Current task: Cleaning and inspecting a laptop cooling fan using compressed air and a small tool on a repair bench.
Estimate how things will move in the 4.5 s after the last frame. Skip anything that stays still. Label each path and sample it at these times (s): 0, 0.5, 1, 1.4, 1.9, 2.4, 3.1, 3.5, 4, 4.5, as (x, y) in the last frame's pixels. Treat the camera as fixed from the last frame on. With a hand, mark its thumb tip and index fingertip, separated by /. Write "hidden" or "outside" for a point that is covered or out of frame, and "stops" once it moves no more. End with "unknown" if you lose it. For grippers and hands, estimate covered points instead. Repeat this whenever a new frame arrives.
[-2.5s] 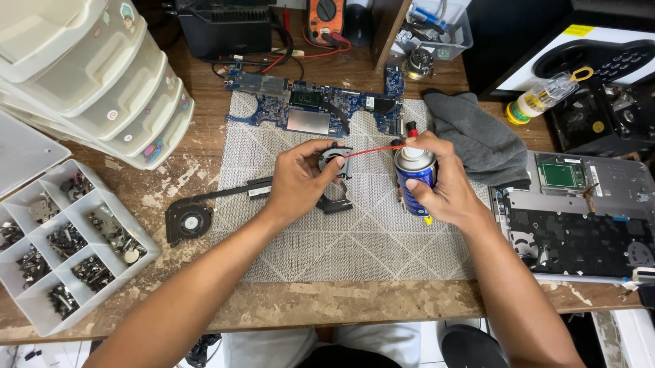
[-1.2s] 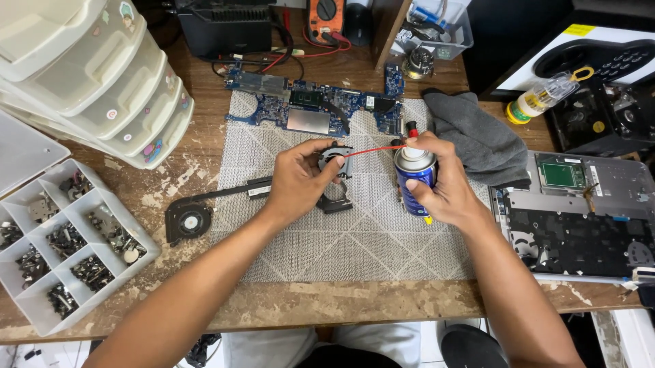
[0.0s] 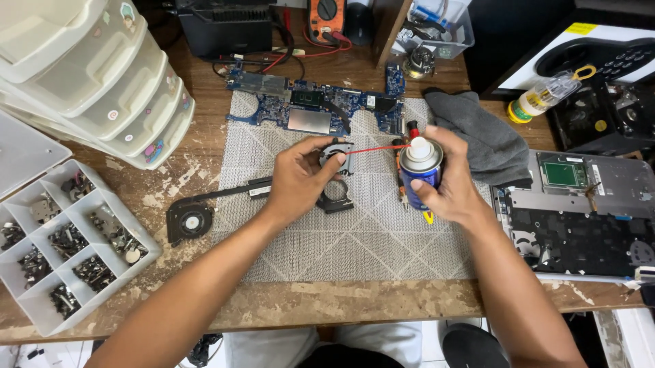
blue spray can with red straw: (421, 174) (434, 162) (402, 129) (376, 128) stops
small cooling fan on silver plate: (337, 157) (323, 147) (328, 145) (343, 158) (347, 161) (365, 166) (360, 173) (358, 173) (357, 169) (355, 169)
left hand: (343, 162)/(342, 145) (327, 150)/(323, 138) (327, 151)/(331, 150) (344, 169)/(342, 176) (345, 172)/(345, 178) (362, 192)/(361, 143) (360, 196)/(359, 138) (359, 196)/(364, 142) (357, 193)/(359, 139) (358, 193)/(357, 137)
right hand: (417, 181)/(430, 131) (420, 178)/(435, 132) (401, 134)/(443, 88) (373, 139)/(393, 92) (369, 172)/(376, 140) (382, 168)/(379, 149) (382, 170)/(369, 157) (380, 172)/(366, 161) (395, 182)/(378, 154) (384, 192)/(369, 175)

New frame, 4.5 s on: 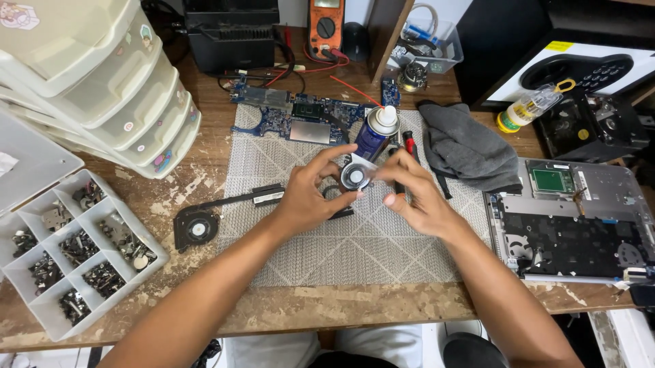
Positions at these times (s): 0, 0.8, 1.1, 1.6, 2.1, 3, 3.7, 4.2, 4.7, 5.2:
right hand: (384, 197)/(369, 181) (371, 207)/(369, 167) (391, 198)/(412, 193) (371, 203)/(377, 166) (365, 214)/(365, 162) (368, 218)/(366, 158) (371, 216)/(371, 159) (373, 219)/(367, 166) (394, 211)/(379, 154) (394, 224)/(368, 164)

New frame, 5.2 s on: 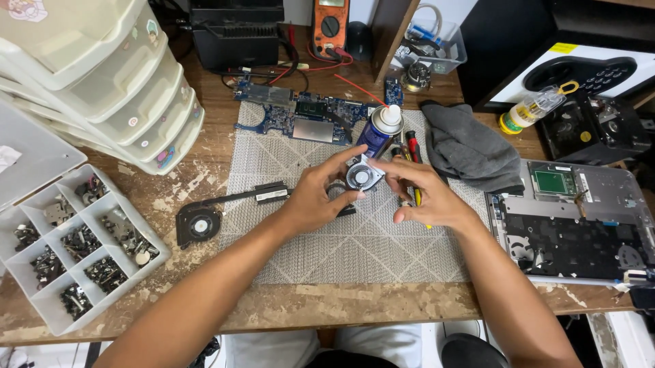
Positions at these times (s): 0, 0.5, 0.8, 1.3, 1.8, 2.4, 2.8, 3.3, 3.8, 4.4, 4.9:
right hand: (397, 223)/(371, 163) (388, 228)/(369, 160) (405, 203)/(425, 195) (381, 196)/(381, 164) (376, 202)/(370, 168) (379, 198)/(380, 167) (377, 204)/(367, 163) (378, 199)/(395, 191) (375, 206)/(367, 168) (381, 199)/(381, 175) (381, 198)/(395, 181)

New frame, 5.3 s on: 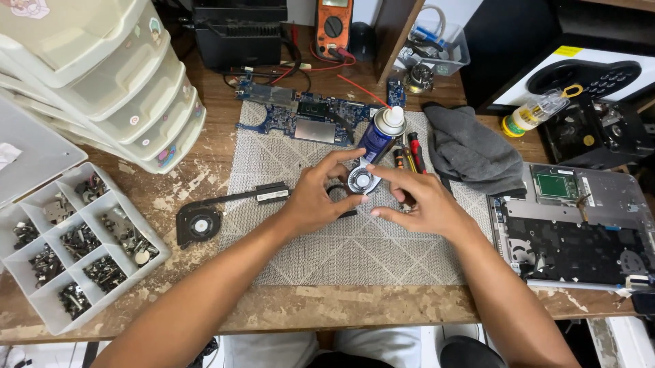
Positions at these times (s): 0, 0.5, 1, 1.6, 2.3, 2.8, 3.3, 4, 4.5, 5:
right hand: (377, 210)/(370, 168) (369, 217)/(365, 175) (379, 213)/(388, 188) (373, 219)/(379, 199) (383, 211)/(400, 201) (378, 212)/(385, 171) (377, 224)/(369, 170) (380, 222)/(374, 160) (390, 210)/(418, 210) (382, 208)/(398, 208)

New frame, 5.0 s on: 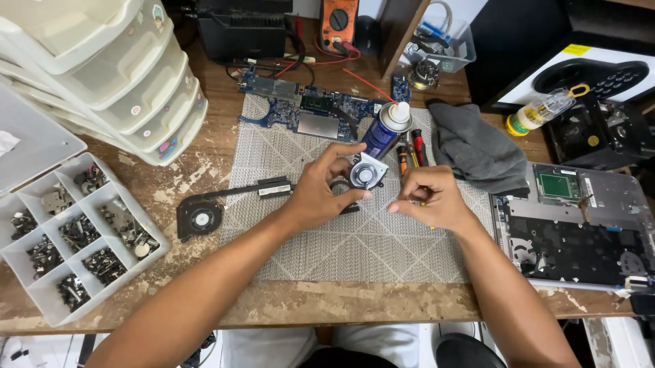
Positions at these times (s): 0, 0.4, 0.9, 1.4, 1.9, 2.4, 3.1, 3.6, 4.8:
right hand: (387, 205)/(403, 205) (384, 209)/(384, 166) (394, 206)/(436, 208) (388, 195)/(394, 190) (381, 199)/(369, 181) (377, 208)/(364, 194) (377, 209)/(362, 186) (379, 210)/(367, 182) (382, 219)/(373, 197)

